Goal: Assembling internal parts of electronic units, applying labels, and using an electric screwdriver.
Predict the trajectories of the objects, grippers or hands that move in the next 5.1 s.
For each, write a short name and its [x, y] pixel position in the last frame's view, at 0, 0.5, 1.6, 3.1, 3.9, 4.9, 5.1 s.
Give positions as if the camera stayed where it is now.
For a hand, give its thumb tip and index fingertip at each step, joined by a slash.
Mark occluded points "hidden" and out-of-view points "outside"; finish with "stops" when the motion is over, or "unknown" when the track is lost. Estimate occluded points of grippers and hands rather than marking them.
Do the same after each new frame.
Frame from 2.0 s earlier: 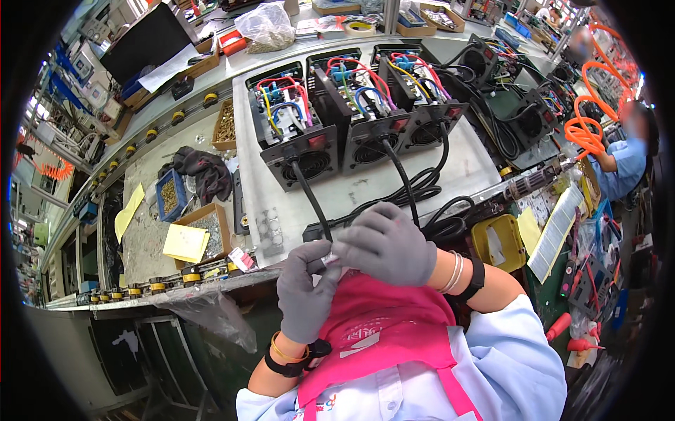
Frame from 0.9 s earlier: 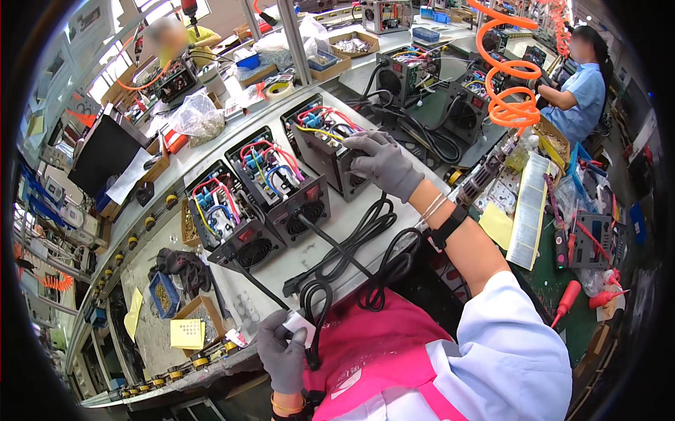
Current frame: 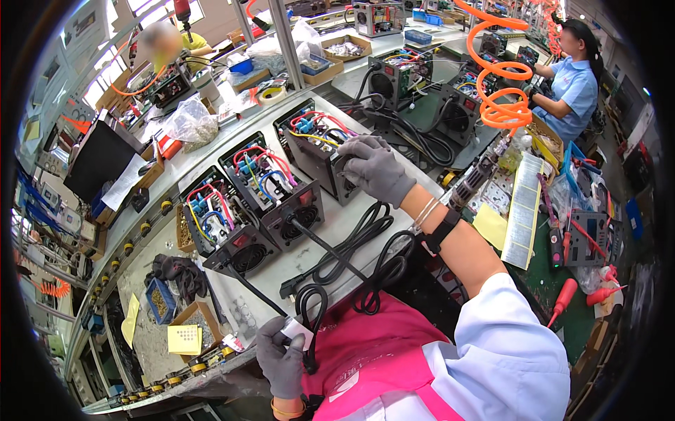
black electronic unit with power cord: [221, 224] [221, 224] [221, 224] [224, 224] [236, 248] stops
white label backing strip: [296, 333] [292, 335] [369, 316] [515, 229] stops
left hand: [300, 336]/[280, 321] [296, 341]/[274, 325] [415, 400]/[433, 378] [245, 267]/[226, 264] [288, 293]/[269, 281] [280, 297]/[257, 287] [280, 317]/[261, 310]
right hand: [347, 177]/[351, 170] [345, 174]/[349, 171] [378, 279]/[330, 313] [317, 266]/[309, 228] [327, 212]/[333, 213] [499, 142]/[506, 140] [487, 144]/[481, 145]

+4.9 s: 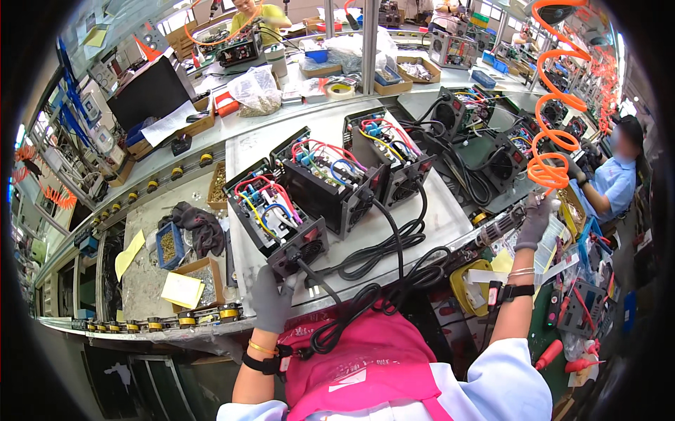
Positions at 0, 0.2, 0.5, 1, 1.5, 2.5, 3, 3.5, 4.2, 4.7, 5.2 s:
power screwdriver with orange coiled hose: [503, 225] [494, 225] [488, 238] [331, 329] [328, 312] [322, 322] [320, 322] [305, 330] [308, 330] [352, 318] [359, 325]
left hand: [298, 278]/[279, 262] [295, 296]/[279, 284] [383, 341]/[382, 312] [279, 313]/[307, 321] [271, 316]/[269, 311] [195, 279]/[193, 276] [182, 270]/[184, 267] [171, 260]/[170, 256] [169, 252]/[170, 250] [266, 286]/[262, 273] [246, 293]/[248, 286]
right hand: [530, 195]/[536, 195] [519, 194]/[513, 194] [550, 221]/[529, 215] [371, 361]/[346, 322] [332, 347]/[306, 307] [320, 344]/[305, 306] [316, 346]/[303, 302] [303, 349]/[292, 309] [307, 350]/[295, 306] [349, 353]/[341, 298] [366, 365]/[349, 306]

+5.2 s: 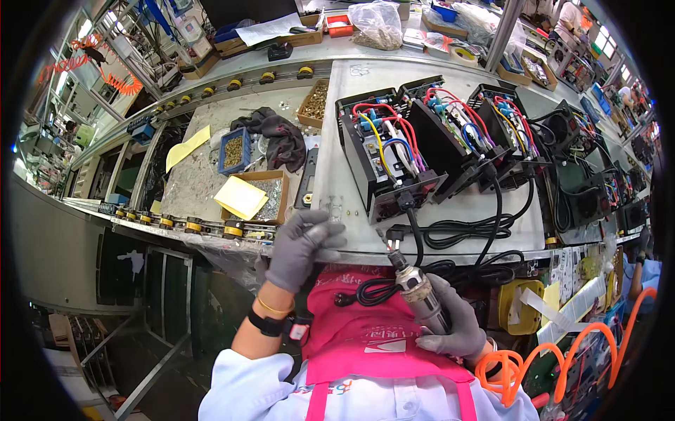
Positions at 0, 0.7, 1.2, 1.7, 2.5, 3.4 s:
power screwdriver with orange coiled hose: [421, 298] [409, 313] [405, 315] [406, 316] [413, 313] [421, 284]
small brass screw: hidden hidden [355, 256] [359, 259] [372, 259] [388, 205]
left hand: [323, 223]/[326, 215] [345, 241]/[354, 241] [341, 241]/[353, 245] [351, 242]/[355, 250] [368, 244]/[368, 249] [378, 209]/[378, 179]
right hand: [421, 346]/[427, 277] [408, 357]/[418, 291] [405, 361]/[413, 294] [404, 357]/[413, 293] [413, 354]/[417, 289] [414, 323]/[423, 258]

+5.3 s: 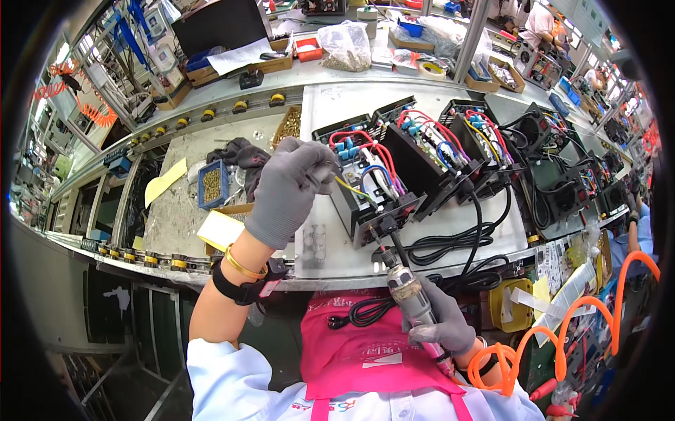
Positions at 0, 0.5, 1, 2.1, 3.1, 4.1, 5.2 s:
power screwdriver with orange coiled hose: [410, 298] [415, 307] [419, 316] [426, 313] [425, 312] [419, 309] [418, 308]
left hand: [330, 163]/[334, 159] [364, 214]/[367, 204] [362, 229]/[370, 218] [362, 265]/[379, 233] [256, 234]/[255, 226] [313, 267]/[311, 256] [305, 234]/[319, 234]
right hand: [413, 335]/[403, 281] [414, 347]/[412, 285] [414, 357]/[412, 304] [418, 354]/[424, 292] [420, 356]/[423, 297] [417, 345]/[417, 295] [416, 346]/[417, 292]

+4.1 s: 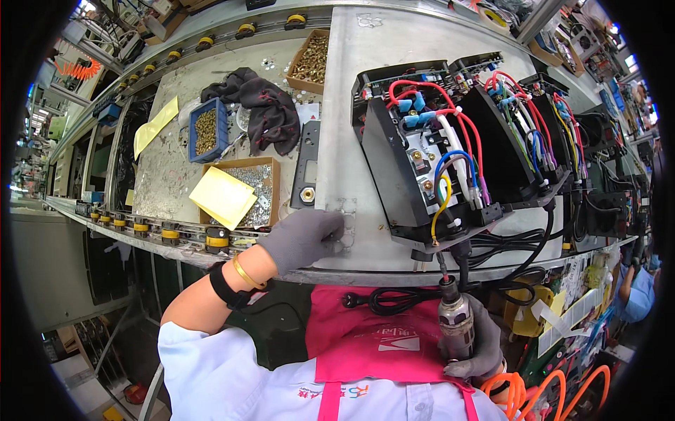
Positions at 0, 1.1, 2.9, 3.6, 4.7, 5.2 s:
left hand: [335, 246]/[334, 231] [335, 226]/[353, 220] [420, 247]/[435, 238] [402, 257]/[434, 235] [408, 264]/[441, 231] [421, 259]/[442, 231]
right hand: [447, 373]/[453, 301] [446, 374]/[455, 299] [438, 380]/[453, 304] [428, 374]/[456, 297] [434, 368]/[459, 290] [442, 365]/[459, 291]

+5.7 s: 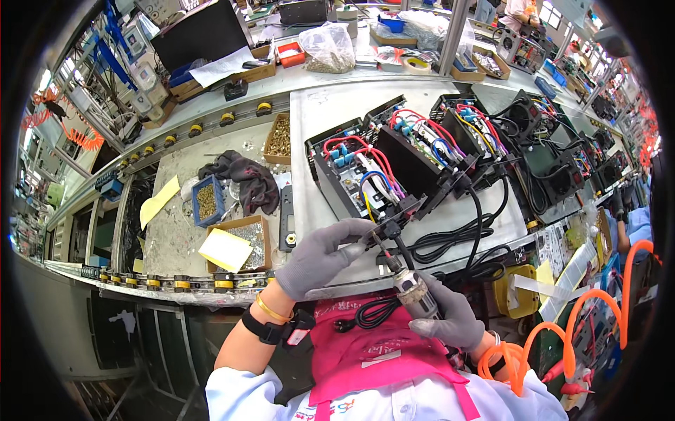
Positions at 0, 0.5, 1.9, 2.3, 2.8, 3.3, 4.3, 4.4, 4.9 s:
black electronic unit with power cord: [356, 179] [359, 182] [362, 159] stops
black electronic unit with power cord: [420, 155] [420, 155] [420, 155] [420, 155] [420, 155] [420, 155] [426, 154] [432, 159] [437, 149]
power screwdriver with orange coiled hose: [417, 297] [435, 311] [470, 304] [468, 303] [459, 316] [458, 317] [483, 303] [481, 297] [470, 274]
small brass screw: hidden hidden hidden hidden [428, 268] [429, 271] [458, 240] [454, 232] [441, 209]
left hand: [364, 251]/[374, 229] [367, 244]/[344, 215] [326, 255]/[324, 250] [334, 253]/[329, 253] [415, 249]/[424, 259] [425, 252]/[426, 260] [417, 191]/[414, 185] [420, 198]/[420, 191] [431, 203]/[440, 183]
right hand: [411, 328]/[415, 275] [432, 351]/[436, 283] [469, 335]/[466, 282] [467, 336]/[460, 283] [459, 352]/[457, 290] [458, 353]/[457, 292] [486, 337]/[480, 282] [483, 330]/[476, 277] [472, 306]/[469, 253]

